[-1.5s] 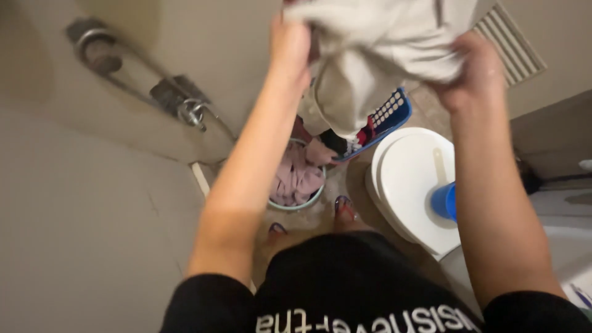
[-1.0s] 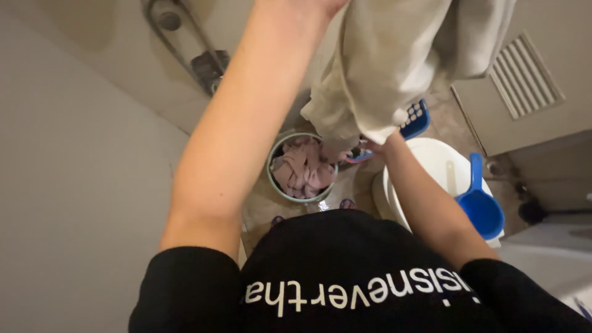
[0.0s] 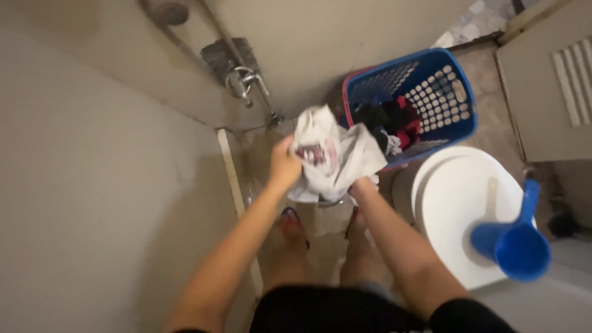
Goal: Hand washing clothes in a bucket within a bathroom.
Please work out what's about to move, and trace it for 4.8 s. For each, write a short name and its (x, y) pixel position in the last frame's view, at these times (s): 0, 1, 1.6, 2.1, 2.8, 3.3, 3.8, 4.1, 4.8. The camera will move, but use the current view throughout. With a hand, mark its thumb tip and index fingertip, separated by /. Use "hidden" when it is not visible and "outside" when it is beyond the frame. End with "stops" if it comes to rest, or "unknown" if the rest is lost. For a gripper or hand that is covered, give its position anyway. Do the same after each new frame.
off-white garment: (333, 157) (333, 134) (327, 122) (316, 138) (314, 139) (318, 138) (321, 111) (317, 122) (313, 138)
dusty pink garment: (339, 179) (339, 179) (362, 114) (331, 133) (340, 155) (338, 148) (335, 140) (314, 186) (307, 193)
left hand: (303, 147)/(303, 134) (316, 177)/(314, 154) (310, 179)/(303, 143) (312, 173)/(302, 151) (306, 150)/(302, 151) (306, 149)/(302, 150) (307, 168)/(298, 145) (311, 174)/(306, 149) (312, 168)/(303, 163)
right hand: (344, 163)/(346, 161) (362, 189)/(365, 187) (361, 164)/(368, 155) (324, 169)/(333, 156) (318, 148)/(325, 145) (316, 132)/(321, 134) (319, 186)/(334, 151) (317, 176)/(320, 150) (311, 160)/(314, 141)

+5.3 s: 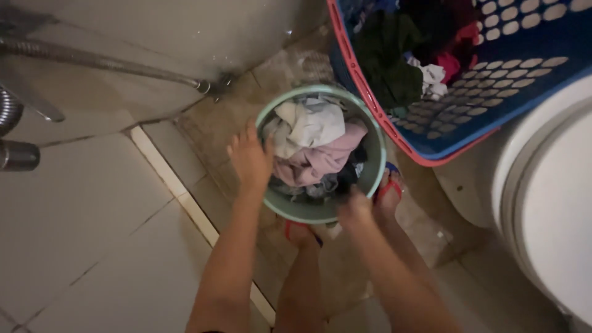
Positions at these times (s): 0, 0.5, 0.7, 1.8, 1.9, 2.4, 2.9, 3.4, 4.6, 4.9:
dusty pink garment: (326, 157) (342, 173) (343, 171) (353, 138) (351, 138) (325, 139) hidden hidden (318, 126) (318, 126)
light blue garment with bright blue trim: hidden hidden hidden (314, 187) (316, 177) (360, 168) (363, 155) (330, 159) (336, 171) (332, 165)
left hand: (267, 136)/(251, 119) (278, 192)/(274, 198) (282, 195)/(279, 201) (292, 196)/(276, 184) (319, 182)/(300, 170) (305, 160)/(297, 165) (303, 150)/(298, 160) (340, 202)/(307, 165) (313, 158)/(291, 170) (306, 156)/(288, 168)
right hand: (356, 180)/(352, 172) (364, 148)/(352, 149) (366, 158)/(363, 160) (346, 177)/(352, 155) (334, 178)/(335, 148) (308, 161)/(311, 141) (305, 149)/(305, 142) (345, 178)/(379, 142) (331, 166)/(340, 147) (334, 162)/(345, 147)

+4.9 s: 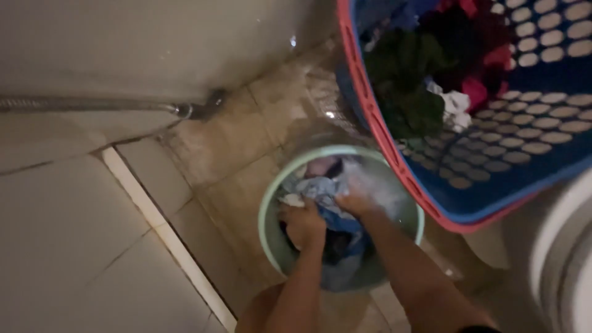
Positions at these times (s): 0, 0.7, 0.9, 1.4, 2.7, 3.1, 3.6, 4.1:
light blue garment with bright blue trim: (333, 202) (328, 227) (332, 257) outside outside outside (331, 323) outside
left hand: (305, 194)/(285, 204) (312, 259)/(295, 228) (314, 276)/(296, 233) (332, 273)/(322, 231) outside/(305, 325) outside outside/(284, 311) (301, 256)/(320, 210)
right hand: (335, 197)/(347, 180) (337, 258)/(342, 240) (340, 305)/(341, 278) outside outside (425, 292)/(407, 269) (379, 283)/(344, 272) outside

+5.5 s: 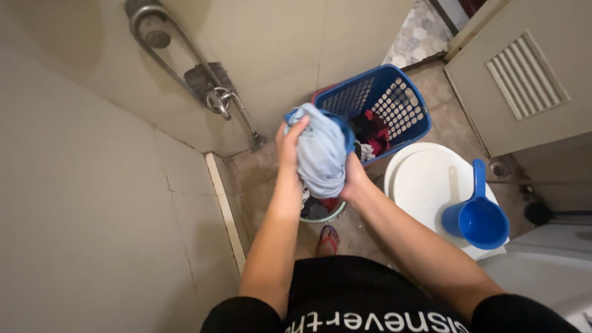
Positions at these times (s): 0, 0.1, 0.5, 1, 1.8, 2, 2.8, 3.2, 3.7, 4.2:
light blue garment with bright blue trim: (321, 151) (325, 151) (329, 142) (323, 144) (319, 157) (320, 158) (359, 149) (356, 137) stops
dark red garment: (329, 203) (329, 203) (329, 203) (329, 203) (329, 203) (329, 203) (329, 203) (329, 203) (328, 205) (317, 218)
left hand: (303, 119)/(303, 112) (309, 122)/(308, 117) (299, 118)/(318, 115) (335, 105)/(350, 122) (336, 137)/(347, 145) (333, 141)/(345, 147) (341, 119)/(356, 127) (320, 168)/(321, 172) (313, 200)/(284, 191) (305, 215)/(281, 199)
right hand: (335, 141)/(314, 143) (336, 143)/(316, 143) (354, 123)/(337, 123) (323, 152)/(335, 147) (330, 186)/(337, 178) (334, 188)/(339, 180) (389, 132)/(377, 133) (360, 178)/(355, 178) (326, 209)/(337, 202) (320, 208)/(334, 201)

